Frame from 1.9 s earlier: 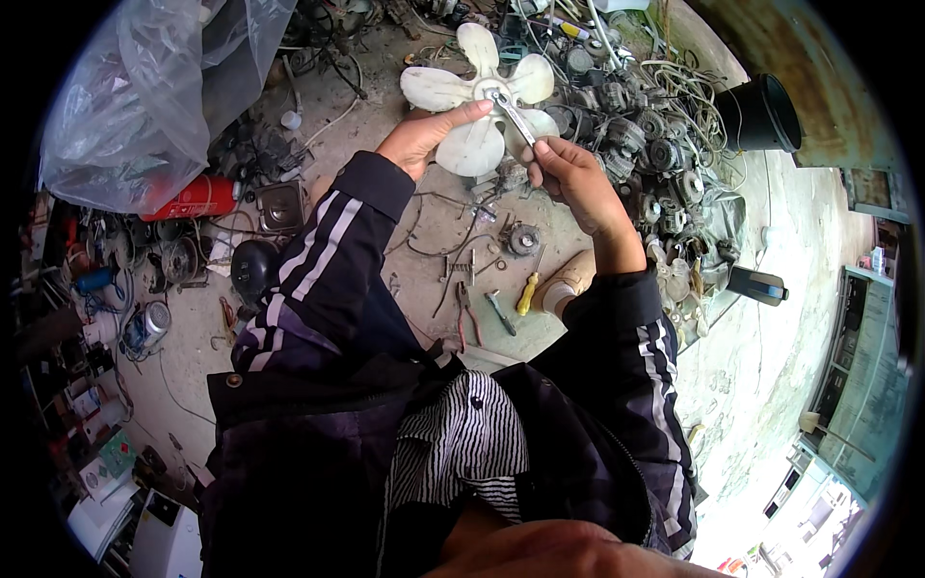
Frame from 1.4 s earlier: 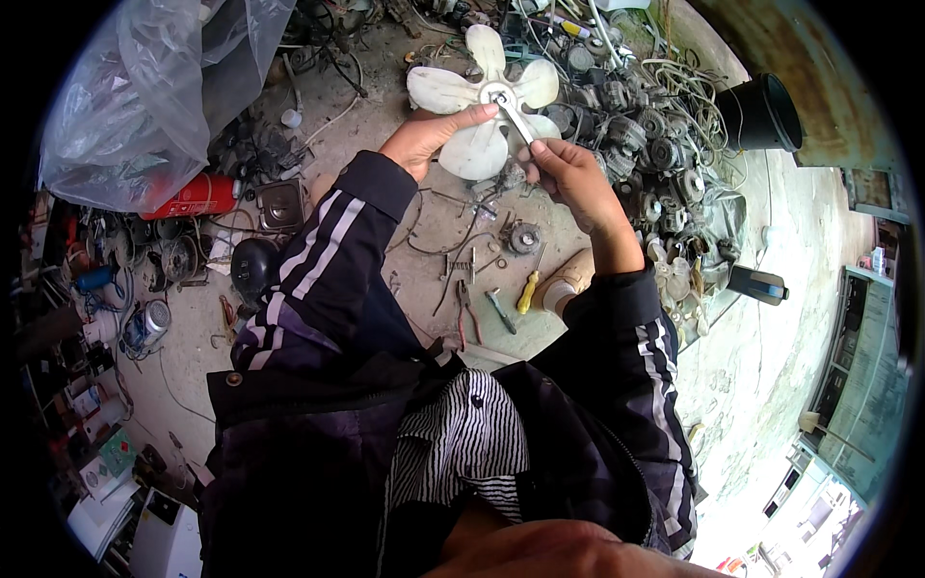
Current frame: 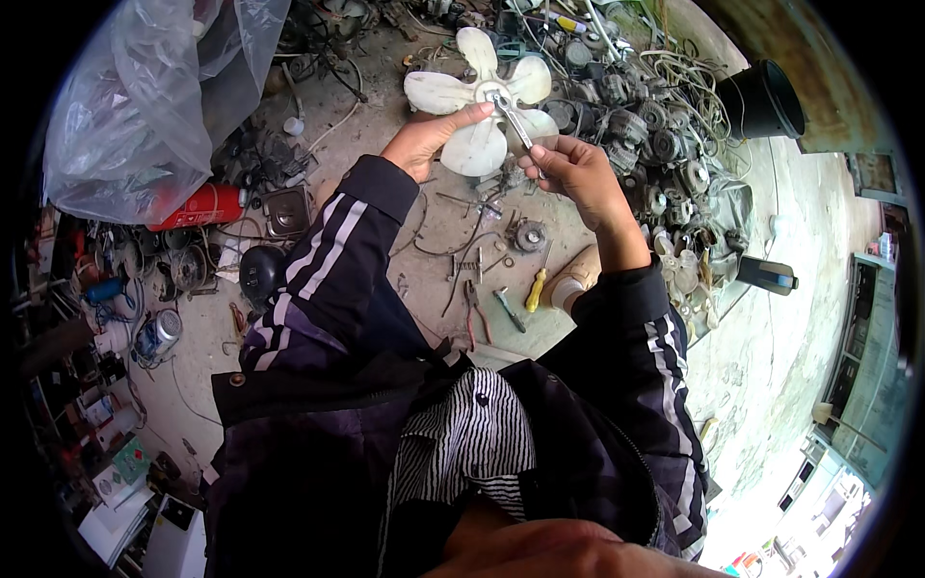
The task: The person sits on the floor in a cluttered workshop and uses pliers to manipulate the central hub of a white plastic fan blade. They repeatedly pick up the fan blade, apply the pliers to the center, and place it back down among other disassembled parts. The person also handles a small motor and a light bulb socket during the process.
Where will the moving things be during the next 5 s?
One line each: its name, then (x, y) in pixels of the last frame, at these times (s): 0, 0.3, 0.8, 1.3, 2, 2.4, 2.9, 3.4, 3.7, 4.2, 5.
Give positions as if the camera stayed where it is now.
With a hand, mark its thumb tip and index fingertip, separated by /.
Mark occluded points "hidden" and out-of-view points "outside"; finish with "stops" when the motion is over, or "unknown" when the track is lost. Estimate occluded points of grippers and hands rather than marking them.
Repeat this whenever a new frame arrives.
white five-blade fan: (488, 100) (489, 100) (490, 103) (503, 141) (487, 102) (492, 105) (504, 123) (504, 124) (509, 135) (520, 142) (522, 145)
small steel wrench: (515, 123) (512, 124) (516, 123) (537, 144) (511, 126) (509, 128) (534, 139) (573, 127) (560, 136) (553, 150) (548, 152)
left hand: (488, 109)/(490, 106) (490, 110)/(494, 106) (496, 119)/(492, 108) (502, 151)/(493, 120) (486, 110)/(490, 109) (492, 113)/(496, 113) (501, 140)/(494, 115) (507, 137)/(504, 118) (514, 147)/(517, 139) (520, 154)/(526, 148) (520, 157)/(525, 147)
right hand: (535, 148)/(526, 151) (528, 149)/(520, 153) (534, 150)/(529, 154) (567, 147)/(567, 144) (528, 151)/(517, 157) (523, 146)/(511, 151) (552, 153)/(546, 153) (570, 150)/(559, 144) (537, 146)/(553, 144) (537, 151)/(547, 143) (538, 155)/(548, 144)

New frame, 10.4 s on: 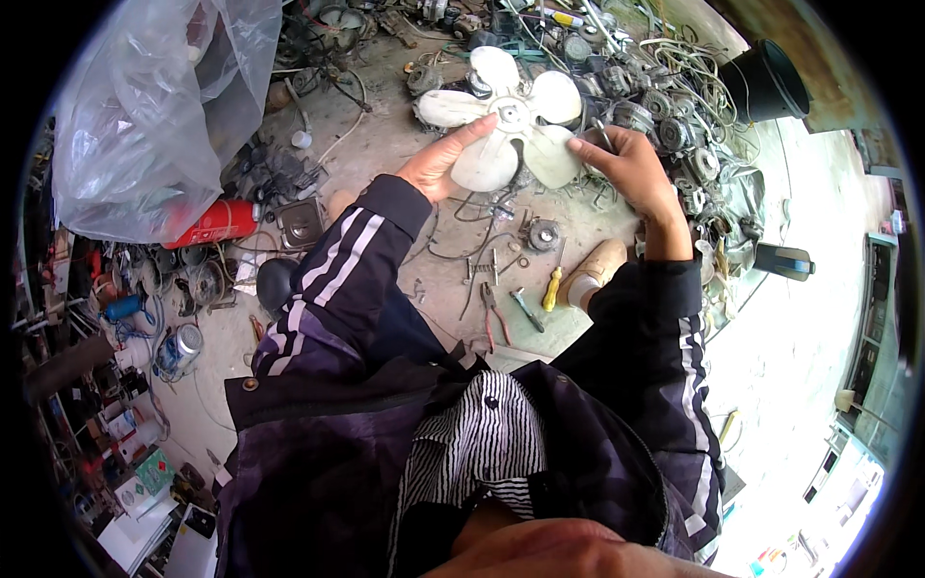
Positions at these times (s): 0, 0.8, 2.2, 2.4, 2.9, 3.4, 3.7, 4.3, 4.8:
white five-blade fan: (509, 116) (619, 125) hidden hidden hidden hidden hidden hidden hidden
small steel wrench: (603, 136) hidden hidden hidden (587, 123) (535, 270) (524, 279) hidden hidden
round grey motor with white hub: hidden (513, 139) (423, 85) (411, 72) (418, 74) (420, 83) (421, 88) (422, 98) (413, 90)
left hand: (494, 119)/(513, 120) (503, 125)/(512, 119) (421, 79)/(427, 78) (399, 75)/(412, 72) (401, 81)/(412, 73) (409, 73)/(419, 67) (399, 76)/(413, 69) (399, 84)/(418, 85) (392, 83)/(410, 90)
right hand: (575, 142)/(579, 149) (693, 170)/(682, 170) outside unknown

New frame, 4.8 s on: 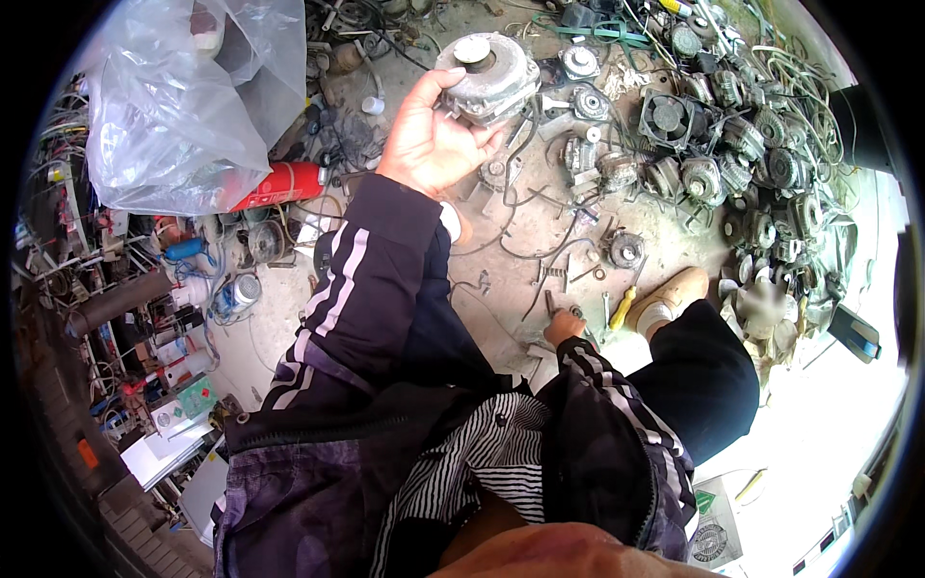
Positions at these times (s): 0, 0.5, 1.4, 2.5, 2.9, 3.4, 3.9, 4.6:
round grey motor with white hub: (486, 78) (487, 55) (413, 30) (556, 82) (582, 116) (587, 131) (582, 141) (582, 150)
red-handled pliers: (554, 309) (572, 320) (692, 160) (614, 181) (624, 189) (633, 199) (621, 202) (614, 221)
left hand: (456, 70)/(483, 75) (451, 49)/(490, 74) (403, 40)/(423, 40) (547, 106)/(554, 88) (576, 149)/(560, 104) (585, 161)/(569, 120) (582, 170)/(568, 136) (587, 186)/(548, 151)
right hand: (554, 326)/(561, 317) (575, 310)/(577, 315) (710, 158)/(697, 127) (598, 207)/(598, 170) (598, 197)/(593, 193) (608, 185)/(607, 196) (602, 180)/(595, 193) (582, 204)/(594, 196)

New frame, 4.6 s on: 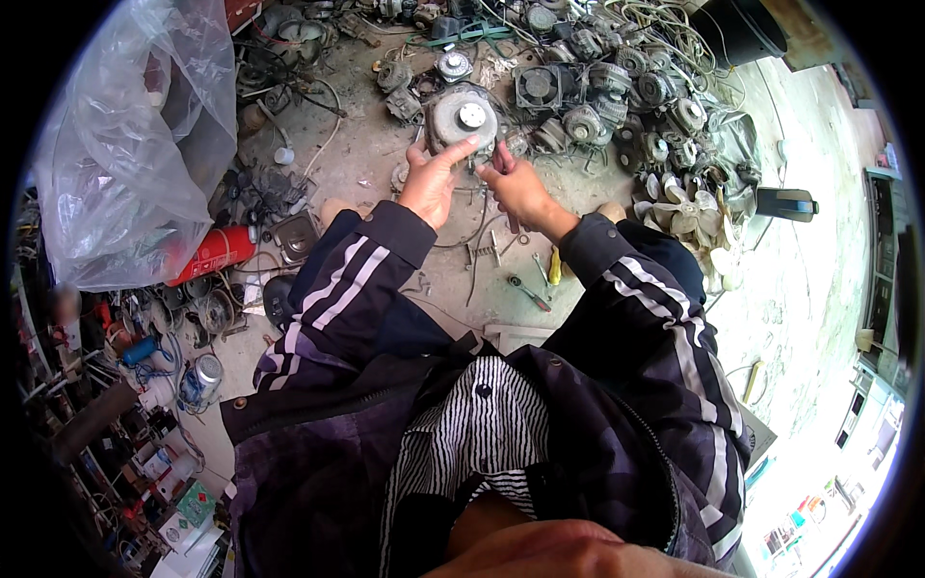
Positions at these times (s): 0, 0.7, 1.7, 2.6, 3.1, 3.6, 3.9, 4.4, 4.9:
round grey motor with white hub: (464, 123) (427, 103) (519, 164) hidden hidden hidden hidden hidden hidden
red-handled pliers: (504, 162) (508, 142) (530, 126) (624, 90) (553, 163) (505, 187) (501, 201) (492, 185) (461, 154)
left hand: (475, 145)/(439, 135) (411, 100)/(421, 116) (485, 145)/(447, 115) (409, 110)/(396, 88) (405, 98)/(381, 80) (305, 101)/(281, 99) (316, 110)/(296, 93) (335, 103)/(312, 96) (329, 101)/(310, 101)
right hand: (479, 168)/(489, 162) (504, 152)/(495, 153) (518, 162)/(537, 149) (626, 67)/(625, 74) (540, 168)/(542, 169) (499, 199)/(506, 193) (494, 210)/(500, 209) (494, 198)/(490, 201) (458, 166)/(479, 157)

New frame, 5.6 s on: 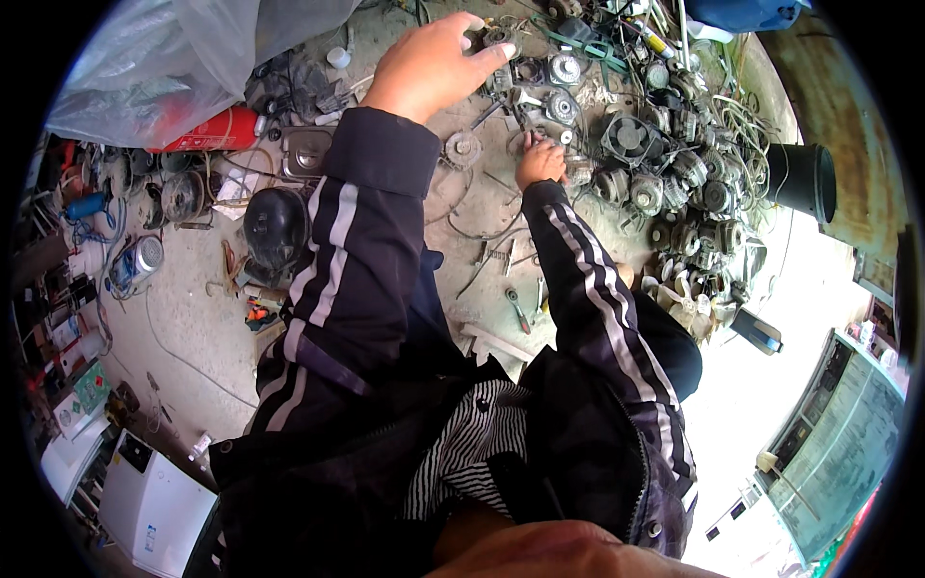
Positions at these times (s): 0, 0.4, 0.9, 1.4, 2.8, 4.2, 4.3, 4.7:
red-handled pliers: (529, 140) (533, 116) (658, 168) (692, 186) (694, 170) (640, 154) (635, 154) (607, 162)
dusty beige motor with bracket: (522, 72) (509, 95) (628, 146) (709, 184) (652, 127) (629, 150) (624, 149) (591, 166)
left hand: (508, 54)/(471, 23) (499, 56)/(464, 41) (564, 105)/(535, 73) (611, 103)/(576, 96) (618, 111)/(597, 96) (621, 161)/(567, 116) (617, 160)/(559, 114) (592, 167)/(538, 142)
right hand: (526, 137)/(549, 142) (526, 112)/(524, 122) (650, 182)/(639, 195) (682, 211)/(666, 211) (687, 198)/(681, 159) (631, 199)/(664, 168) (628, 197)/(653, 168) (611, 194)/(618, 177)

